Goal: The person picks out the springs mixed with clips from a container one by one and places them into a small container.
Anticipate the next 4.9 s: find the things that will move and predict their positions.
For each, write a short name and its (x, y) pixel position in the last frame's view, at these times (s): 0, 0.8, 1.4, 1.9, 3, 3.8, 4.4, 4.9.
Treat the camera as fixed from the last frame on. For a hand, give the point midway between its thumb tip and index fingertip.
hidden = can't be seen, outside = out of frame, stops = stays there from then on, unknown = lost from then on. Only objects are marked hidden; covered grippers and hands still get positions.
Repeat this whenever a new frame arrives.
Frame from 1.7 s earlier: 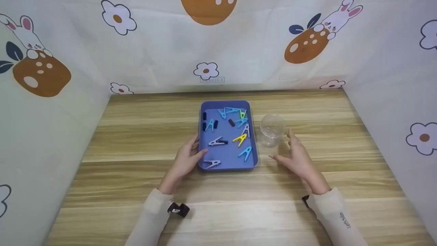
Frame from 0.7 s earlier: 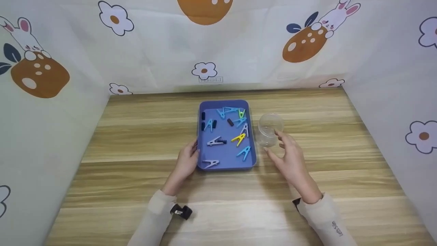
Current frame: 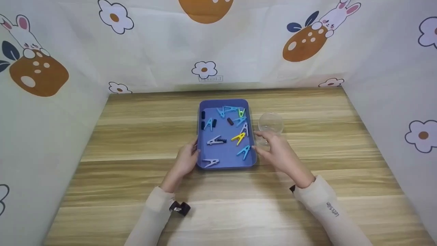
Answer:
right hand: (251, 142) (242, 141) (236, 142) (229, 143) (224, 143) stops

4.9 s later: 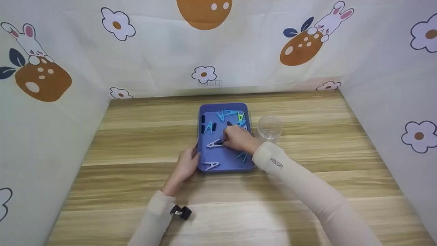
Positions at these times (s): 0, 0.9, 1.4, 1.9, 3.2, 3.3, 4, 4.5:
small black spring: (221, 142) (220, 141) (220, 139) (221, 139) (231, 135) (233, 134) (242, 130) (250, 128)
right hand: (222, 145) (220, 142) (220, 141) (222, 141) (232, 138) (234, 137) (243, 135) (250, 131)

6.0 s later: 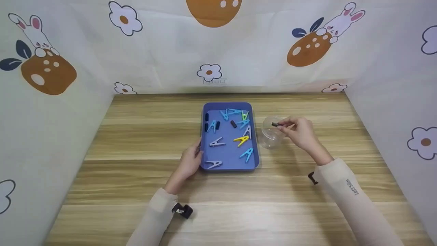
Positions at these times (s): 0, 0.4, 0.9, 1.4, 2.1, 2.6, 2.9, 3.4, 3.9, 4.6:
small black spring: (275, 124) (277, 127) (276, 133) (271, 146) stops
right hand: (277, 129) (278, 131) (277, 132) (277, 132) (272, 130) (268, 129) (264, 128) (258, 126) (251, 124) (244, 123)

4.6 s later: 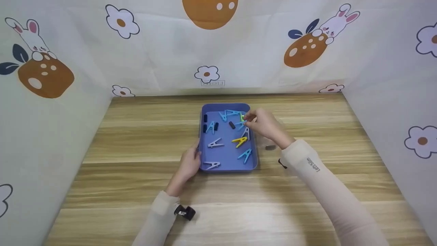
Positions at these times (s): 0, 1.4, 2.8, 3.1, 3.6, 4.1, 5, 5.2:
right hand: (242, 124) (232, 123) (231, 130) (233, 128) (230, 128) (231, 126) (228, 123) (227, 121)

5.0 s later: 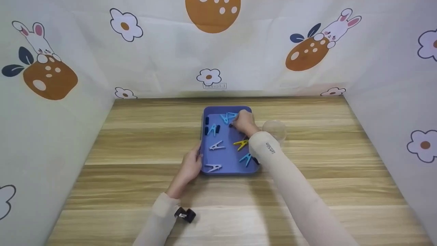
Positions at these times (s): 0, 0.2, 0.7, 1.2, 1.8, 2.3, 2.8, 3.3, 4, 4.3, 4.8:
small dark brown spring: (231, 126) (229, 124) (228, 122) (227, 122) (228, 123) (231, 121) (237, 120) (242, 119) (253, 120) (259, 120) (268, 122)
right hand: (230, 125) (229, 124) (228, 123) (226, 122) (228, 123) (232, 122) (237, 122) (243, 122) (255, 121) (260, 122) (269, 125)

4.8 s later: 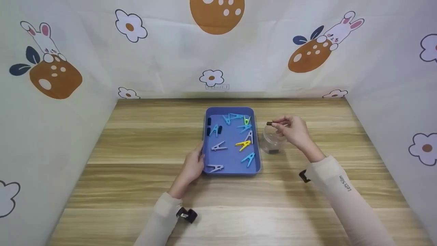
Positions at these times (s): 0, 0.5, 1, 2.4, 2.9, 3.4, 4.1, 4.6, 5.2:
small dark brown spring: (270, 123) (276, 127) (279, 129) (265, 148) stops
right hand: (271, 126) (278, 128) (280, 131) (279, 131) (275, 127) (267, 122) (253, 119) (244, 119) (236, 118)

